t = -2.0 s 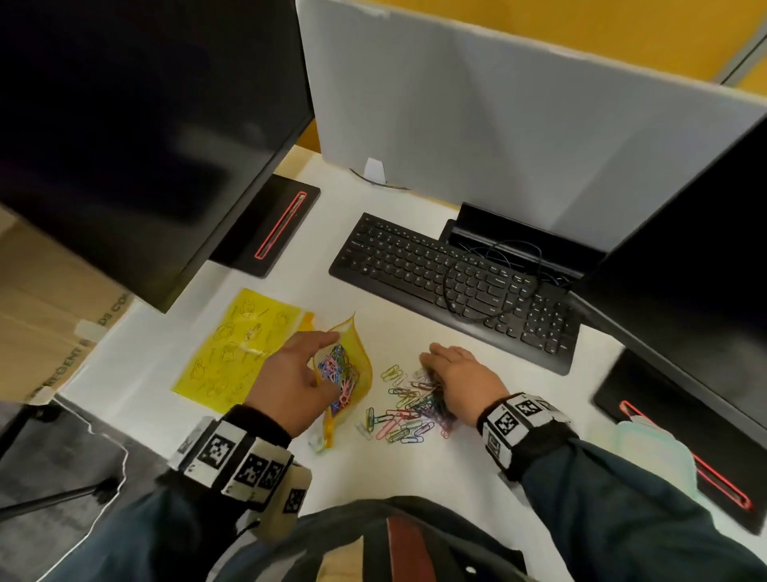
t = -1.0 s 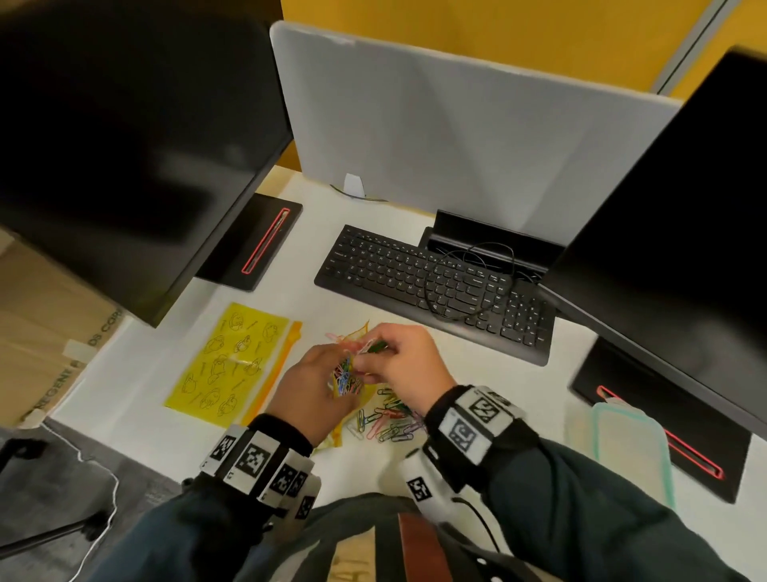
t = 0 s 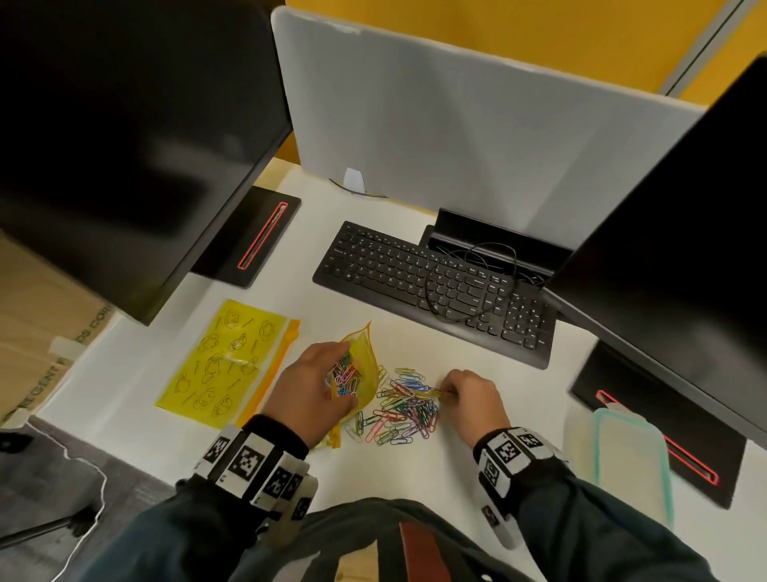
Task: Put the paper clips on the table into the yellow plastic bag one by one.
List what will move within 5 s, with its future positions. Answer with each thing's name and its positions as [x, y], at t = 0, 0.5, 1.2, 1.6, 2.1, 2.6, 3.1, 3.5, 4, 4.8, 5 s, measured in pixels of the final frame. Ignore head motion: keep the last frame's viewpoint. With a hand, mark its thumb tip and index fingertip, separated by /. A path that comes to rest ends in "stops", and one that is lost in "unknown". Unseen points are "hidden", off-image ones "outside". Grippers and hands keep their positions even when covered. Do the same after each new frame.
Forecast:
yellow zip bag containing paper clips: [352, 377] [351, 378] [355, 376] [354, 376] [352, 374] [323, 364] [354, 371] stops
left hand: [354, 397]/[351, 339] [367, 406]/[353, 338] [368, 407]/[355, 338] [367, 405]/[353, 335] [363, 405]/[348, 336] [332, 388]/[317, 327] [357, 396]/[351, 333] [364, 398]/[357, 334] stops
right hand: [448, 391]/[441, 389] [370, 364]/[367, 348] [439, 401]/[425, 391] [412, 370]/[411, 357] [384, 352]/[371, 326] [398, 399]/[364, 366] [445, 430]/[425, 383] [433, 405]/[427, 402] [367, 346]/[365, 338] [416, 405]/[417, 400] [439, 405]/[425, 402]

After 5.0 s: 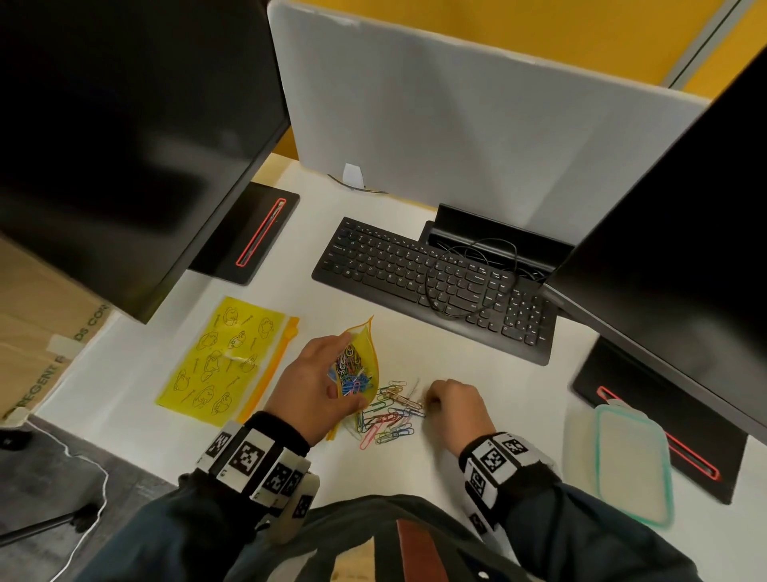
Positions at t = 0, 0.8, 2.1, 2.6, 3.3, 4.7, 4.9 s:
yellow zip bag containing paper clips: [356, 371] [361, 374] [352, 368] [353, 368] [352, 369] [330, 360] [336, 359]
bunch of colored paper clips: [388, 415] [388, 415] [375, 417] [378, 421] [378, 421] [387, 430] [412, 400]
left hand: [365, 398]/[353, 331] [371, 401]/[358, 331] [362, 396]/[348, 329] [364, 395]/[349, 326] [364, 396]/[346, 324] [323, 379]/[320, 317] [331, 379]/[332, 318]
right hand: [439, 402]/[425, 399] [475, 403]/[463, 385] [396, 407]/[386, 383] [427, 390]/[422, 391] [393, 339]/[390, 328] [376, 401]/[366, 365] [393, 475]/[386, 442]

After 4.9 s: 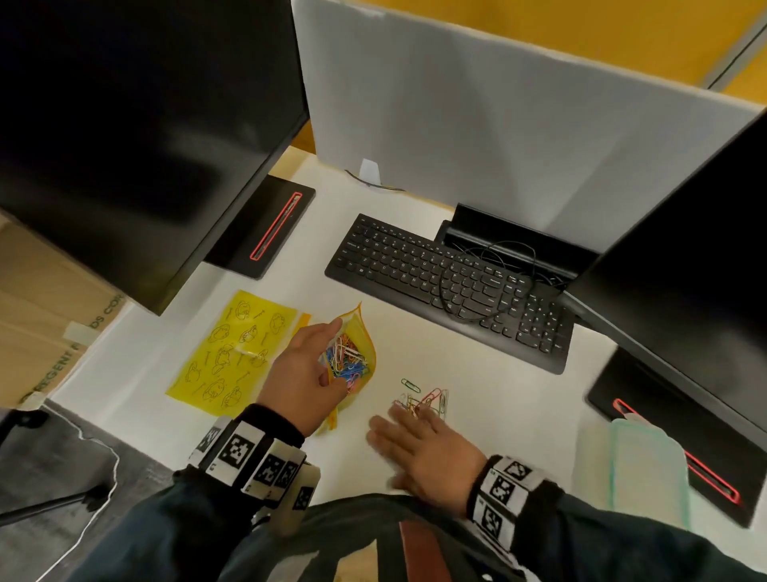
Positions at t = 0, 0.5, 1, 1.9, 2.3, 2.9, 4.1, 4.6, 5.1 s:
yellow zip bag containing paper clips: [348, 360] [363, 367] [366, 369] [363, 368] [367, 368] [364, 370] [335, 358] [346, 359] [351, 359]
bunch of colored paper clips: [422, 403] [420, 408] [415, 409] [419, 415] [422, 418] [410, 427] [401, 423] [376, 424] [376, 424]
left hand: [341, 380]/[344, 319] [356, 389]/[359, 326] [358, 390]/[365, 327] [364, 393]/[359, 326] [367, 393]/[364, 327] [366, 393]/[362, 326] [328, 365]/[322, 316] [350, 378]/[342, 322] [362, 384]/[348, 321]
right hand: [400, 479]/[394, 444] [424, 433]/[434, 361] [448, 400]/[431, 391] [448, 401]/[414, 378] [442, 421]/[432, 379] [441, 396]/[428, 395] [412, 456]/[407, 406] [423, 408]/[414, 397] [363, 351]/[365, 341]

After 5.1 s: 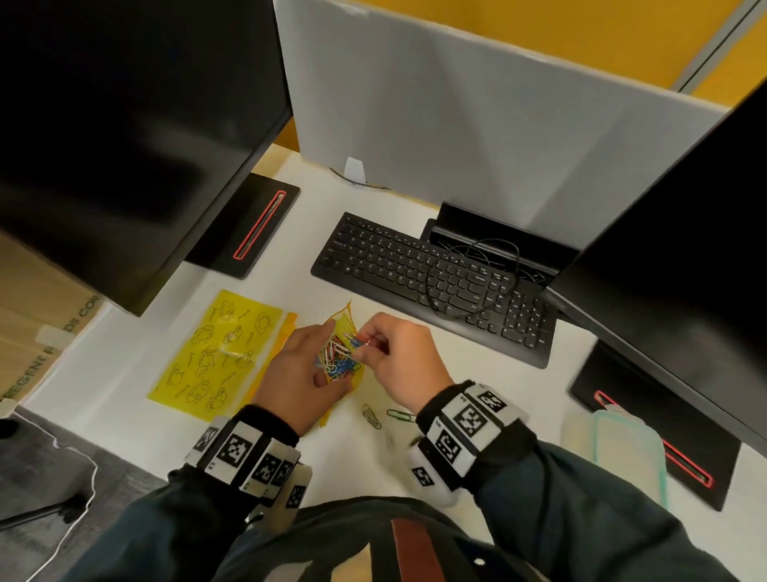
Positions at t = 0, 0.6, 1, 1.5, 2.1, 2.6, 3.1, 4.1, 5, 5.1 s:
bunch of colored paper clips: [385, 419] [385, 419] [385, 419] [385, 419] [385, 419] [385, 419] [385, 419] [344, 393] hidden hidden
left hand: [350, 382]/[336, 320] [344, 377]/[327, 317] [340, 375]/[319, 315] [341, 377]/[324, 316] [340, 379]/[322, 318] [340, 378]/[323, 317] [340, 378]/[322, 318] [336, 378]/[319, 319] stops
right hand: [351, 349]/[353, 338] [396, 423]/[394, 410] [410, 408]/[403, 404] [429, 403]/[423, 401] [386, 432]/[377, 424] [392, 435]/[383, 416] [384, 444]/[380, 426] [374, 407]/[363, 404] [357, 396]/[352, 383] [360, 399]/[354, 384]

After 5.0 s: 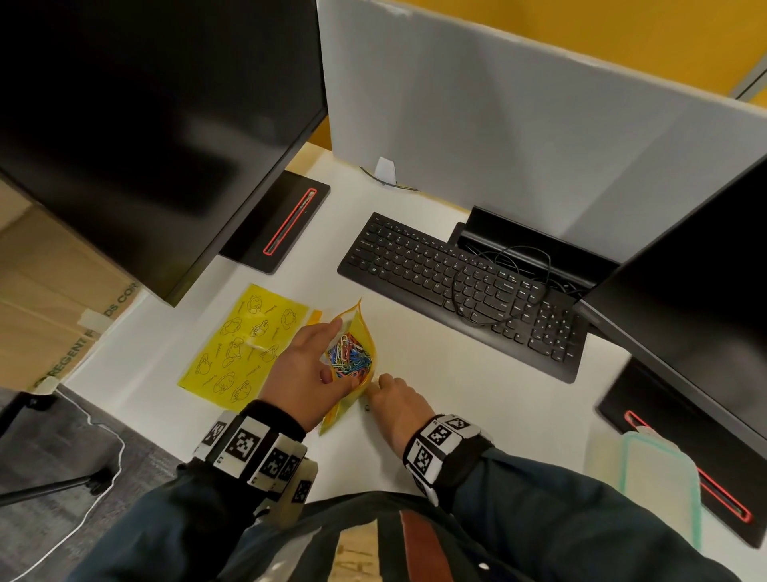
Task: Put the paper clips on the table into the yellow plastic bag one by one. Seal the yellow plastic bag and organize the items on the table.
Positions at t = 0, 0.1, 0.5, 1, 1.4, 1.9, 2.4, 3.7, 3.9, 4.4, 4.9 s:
yellow zip bag containing paper clips: [349, 358] [350, 357] [350, 358] [356, 359] [414, 369] [426, 355] [405, 362] [461, 336] [450, 332] [452, 332] [461, 337]
clear lid with teal rim: [660, 485] [660, 485] [660, 485] [660, 485] [660, 485] [660, 485] [660, 485] [660, 485] [658, 493] [454, 433] [446, 426]
clear plastic container: [651, 488] [651, 488] [651, 488] [651, 488] [651, 488] [651, 488] [651, 488] [651, 488] [655, 506] [463, 465] [468, 448]
left hand: [357, 378]/[342, 318] [357, 378]/[344, 319] [358, 380]/[344, 319] [362, 384]/[350, 318] [416, 394]/[408, 326] [417, 378]/[415, 327] [477, 415]/[473, 408] [445, 343]/[440, 320] [434, 394]/[449, 349] [444, 385]/[424, 395] [440, 351]/[428, 344]
right hand: [378, 398]/[373, 384] [381, 401]/[375, 386] [387, 462]/[383, 446] [426, 380]/[419, 381] [424, 361]/[422, 354] [427, 402]/[444, 402] [465, 409]/[480, 427] [634, 434]/[672, 408] [624, 466]/[663, 450] [466, 441]/[482, 413] [465, 413]/[506, 373]

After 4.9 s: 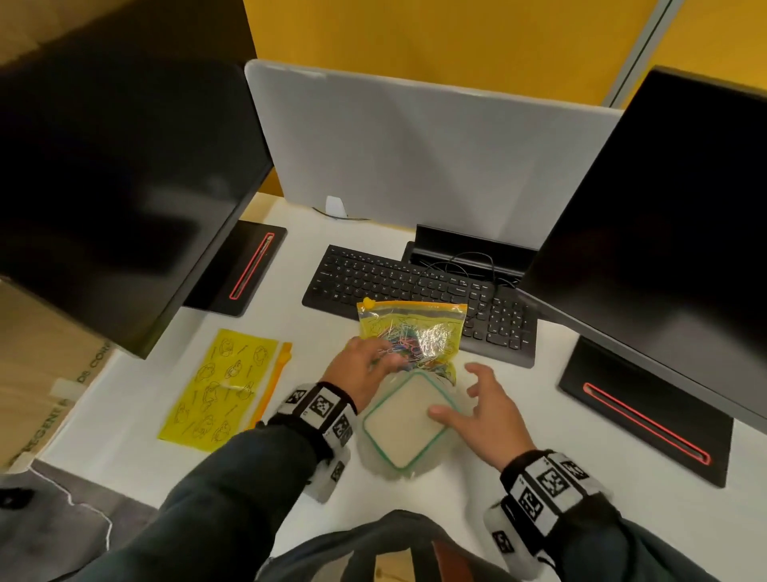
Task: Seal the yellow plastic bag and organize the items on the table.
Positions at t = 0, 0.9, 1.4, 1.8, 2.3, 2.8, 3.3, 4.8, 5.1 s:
flat yellow zip bag with doodles: [225, 390] [224, 383] [286, 353] [391, 362] [410, 383] [411, 328] [416, 385] [406, 418] [415, 414]
clear lid with teal rim: [409, 420] [464, 333] [511, 410] [483, 423] [483, 423] [483, 423] [483, 423] [465, 371] [418, 402]
left hand: [399, 355]/[390, 352] [287, 395]/[256, 363] [274, 354]/[277, 344] [373, 350]/[362, 320] [373, 358]/[375, 324] [393, 339]/[395, 335] [379, 379]/[385, 378] [391, 420]/[381, 405] [378, 409]/[377, 398]
right hand: [430, 408]/[463, 365] [518, 331]/[527, 345] [466, 425]/[481, 426] [413, 363]/[424, 317] [437, 358]/[435, 345] [419, 330]/[435, 312] [430, 372]/[421, 376] [497, 376]/[493, 361] [449, 396]/[451, 387]

